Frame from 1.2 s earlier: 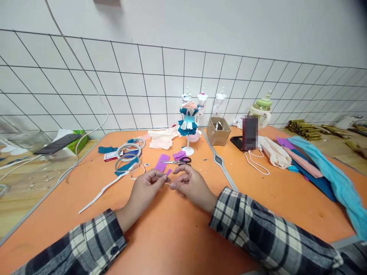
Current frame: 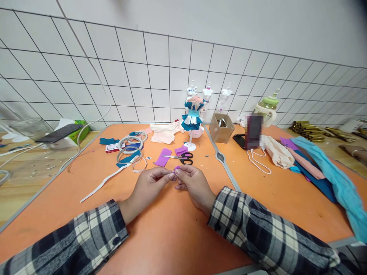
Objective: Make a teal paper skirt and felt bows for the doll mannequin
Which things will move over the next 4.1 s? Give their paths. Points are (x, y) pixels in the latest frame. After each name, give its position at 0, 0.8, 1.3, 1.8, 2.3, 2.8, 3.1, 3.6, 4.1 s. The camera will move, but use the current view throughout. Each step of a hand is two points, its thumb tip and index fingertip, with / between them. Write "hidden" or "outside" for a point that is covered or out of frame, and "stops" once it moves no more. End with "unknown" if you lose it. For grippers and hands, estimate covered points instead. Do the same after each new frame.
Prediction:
small purple felt bow piece: (176, 170) (178, 189) (177, 190) (177, 186) (173, 173) (171, 172) (171, 173) (173, 199) (177, 199)
left hand: (175, 176)/(175, 178) (178, 190)/(175, 194) (178, 188)/(175, 193) (177, 185)/(174, 190) (168, 175)/(168, 178) (168, 173)/(166, 178) (168, 174)/(167, 177) (167, 196)/(171, 200) (169, 197)/(174, 201)
right hand: (175, 170)/(175, 171) (177, 185)/(171, 186) (175, 185)/(175, 186) (176, 183)/(176, 183) (175, 177)/(171, 176) (172, 181)/(172, 178) (174, 180)/(170, 181) (174, 192)/(173, 194) (179, 189)/(181, 192)

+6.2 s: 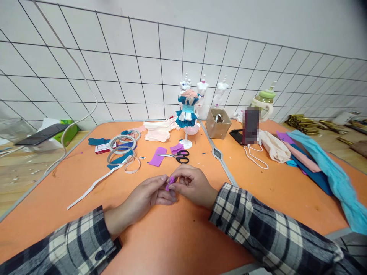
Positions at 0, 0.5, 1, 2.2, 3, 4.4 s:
small purple felt bow piece: (171, 180) (171, 175) (170, 179) (171, 180) (170, 175) (160, 169)
left hand: (167, 177)/(173, 187) (168, 179)/(168, 188) (170, 178)/(172, 186) (173, 180)/(172, 185) (172, 182)/(174, 171) (160, 170)/(160, 178)
right hand: (167, 187)/(168, 183) (175, 173)/(169, 166) (173, 177)/(169, 178) (173, 179)/(170, 174) (175, 172)/(175, 173) (183, 161)/(180, 156)

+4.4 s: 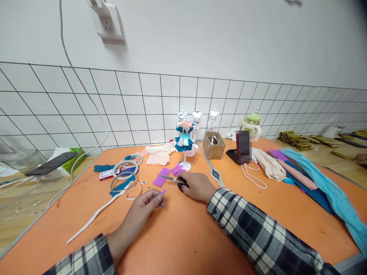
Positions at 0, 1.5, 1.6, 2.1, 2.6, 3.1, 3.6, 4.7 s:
small purple felt bow piece: (162, 193) (161, 196) (161, 196) (162, 196) (161, 197) (163, 199) stops
black-handled scissors: (177, 181) (176, 217) (176, 217) (176, 217) (177, 216) (177, 220) (177, 220) (189, 193)
left hand: (163, 195)/(162, 203) (159, 199)/(161, 204) (160, 199)/(160, 204) (161, 199)/(161, 205) (160, 199)/(161, 205) (161, 201)/(162, 208) (161, 202)/(163, 208) (160, 199)/(163, 201)
right hand: (184, 184)/(181, 179) (172, 233)/(175, 221) (172, 233)/(175, 221) (172, 233)/(174, 221) (171, 231)/(177, 225) (173, 234)/(176, 224) (173, 236)/(175, 226) (190, 202)/(191, 192)

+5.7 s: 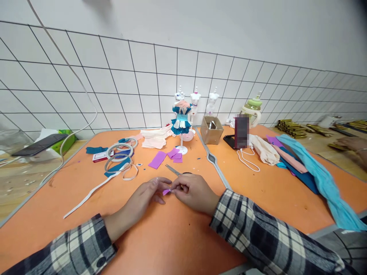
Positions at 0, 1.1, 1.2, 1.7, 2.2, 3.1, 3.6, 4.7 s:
small purple felt bow piece: (166, 192) (163, 181) (163, 185) (171, 210) (169, 201) (155, 170) (157, 174) (160, 178)
black-handled scissors: (177, 173) (177, 173) (177, 173) (177, 173) (177, 173) (181, 175) (170, 187) (173, 189)
left hand: (160, 178)/(173, 191) (168, 184)/(166, 186) (168, 189)/(166, 191) (170, 222)/(172, 213) (169, 201)/(172, 202) (155, 175)/(155, 175) (158, 179)/(158, 179) (160, 181)/(160, 182)
right hand: (174, 191)/(171, 192) (169, 185)/(169, 189) (175, 181)/(174, 182) (170, 217)/(164, 213) (169, 202)/(169, 200) (190, 186)/(188, 182) (171, 218)/(178, 202) (176, 204)/(175, 199)

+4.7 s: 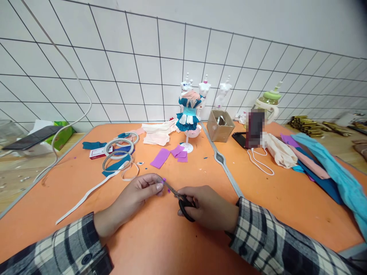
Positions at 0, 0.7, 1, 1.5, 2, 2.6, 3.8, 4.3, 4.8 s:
small purple felt bow piece: (163, 182) (168, 186) (176, 189) (174, 191) (173, 184) (178, 188) (178, 193) (182, 202) (180, 197)
black-handled scissors: (181, 200) (189, 188) (187, 185) stops
left hand: (164, 186)/(164, 186) (169, 185)/(169, 177) (178, 194)/(174, 183) (164, 180)/(170, 181) (177, 188)/(178, 189) (180, 194)/(181, 193) (182, 195)/(182, 199) (184, 204)/(186, 206) (182, 200)/(184, 202)
right hand: (181, 211)/(181, 205) (187, 188)/(186, 188) (177, 197)/(174, 193) (180, 190)/(181, 190) (180, 189)/(177, 189) (184, 191)/(183, 192) (187, 193)/(185, 194) (183, 199)/(177, 195) (183, 194)/(183, 195)

